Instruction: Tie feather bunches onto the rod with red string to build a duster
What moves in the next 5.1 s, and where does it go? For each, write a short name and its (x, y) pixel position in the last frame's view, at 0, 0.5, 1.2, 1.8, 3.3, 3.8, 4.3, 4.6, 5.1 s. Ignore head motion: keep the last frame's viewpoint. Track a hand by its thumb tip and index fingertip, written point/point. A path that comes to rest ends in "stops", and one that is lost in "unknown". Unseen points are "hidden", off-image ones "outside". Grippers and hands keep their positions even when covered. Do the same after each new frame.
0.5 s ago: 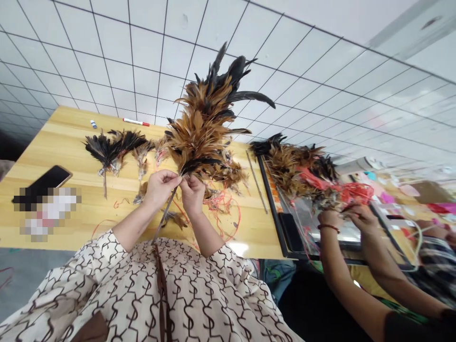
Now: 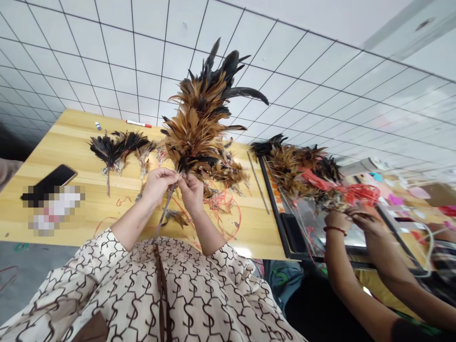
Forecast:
brown and black feather duster on a rod: (195, 123) (194, 134) (203, 137) (206, 136) (221, 145) (222, 144) (221, 147) (207, 150) (204, 200)
small black feather bunch: (195, 161) (191, 167) (191, 172) (194, 175) hidden hidden hidden hidden hidden
red string: (222, 201) (222, 201) (222, 201) (222, 201) (222, 201) (222, 201) (222, 201) (220, 203) (211, 226)
left hand: (184, 175)/(173, 177) (181, 173)/(173, 174) (174, 178)/(174, 177) (174, 178)/(178, 176) (174, 183)/(180, 171) (176, 185)/(182, 173) (171, 181)/(177, 174) (163, 178)/(167, 171) (171, 193)/(174, 190)
right hand: (176, 175)/(181, 185) (172, 175)/(176, 184) (169, 176)/(177, 190) (175, 174)/(177, 190) (176, 176)/(170, 181) (179, 176)/(173, 184) unknown

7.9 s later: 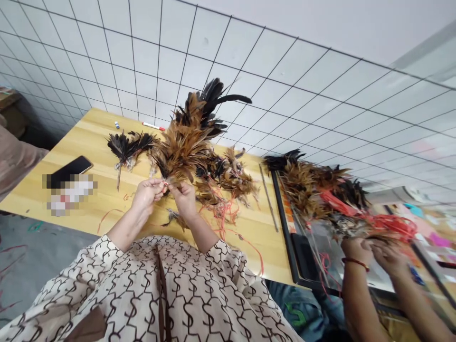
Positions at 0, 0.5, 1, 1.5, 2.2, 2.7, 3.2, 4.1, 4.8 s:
brown and black feather duster on a rod: (182, 143) (204, 145) (211, 154) (214, 160) (211, 153) (214, 150) (212, 151) (214, 151) (210, 153)
left hand: (170, 184)/(165, 184) (170, 183)/(168, 183) (172, 186)/(178, 184) (174, 190)/(179, 190) (172, 194)/(174, 201) (175, 192)/(177, 199) (180, 194)/(184, 199) (153, 166)/(152, 167) (148, 163)/(147, 163)
right hand: (168, 184)/(171, 191) (168, 186)/(170, 193) (175, 182)/(175, 191) (177, 181)/(186, 198) (176, 183)/(183, 196) (178, 184)/(181, 192) (182, 184)/(183, 192) stops

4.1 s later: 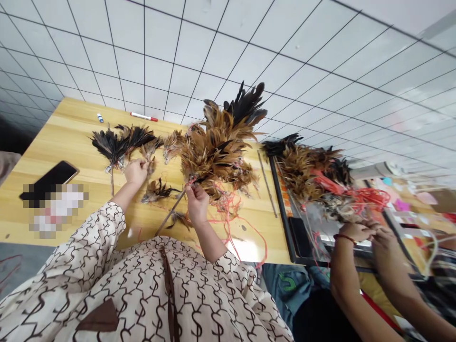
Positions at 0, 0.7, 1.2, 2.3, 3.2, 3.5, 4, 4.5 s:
brown and black feather duster on a rod: (215, 144) (211, 147) (210, 145) (201, 142) (198, 141) (196, 138) (202, 147) (201, 151)
small brown feather bunch: (148, 151) (145, 151) (141, 157) (181, 169) (178, 169) (177, 169) hidden hidden
left hand: (147, 163)/(147, 164) (142, 160)/(140, 160) (138, 169)/(132, 167) (178, 184)/(175, 185) (171, 186)/(170, 190) (168, 187)/(166, 190) (170, 191)/(169, 190) (170, 190)/(169, 191)
right hand: (186, 185)/(188, 193) (183, 186)/(186, 195) (181, 186)/(183, 193) (174, 186)/(178, 193) (169, 189)/(172, 192) (167, 190)/(172, 196) (167, 192)/(174, 199) (168, 195)/(173, 200)

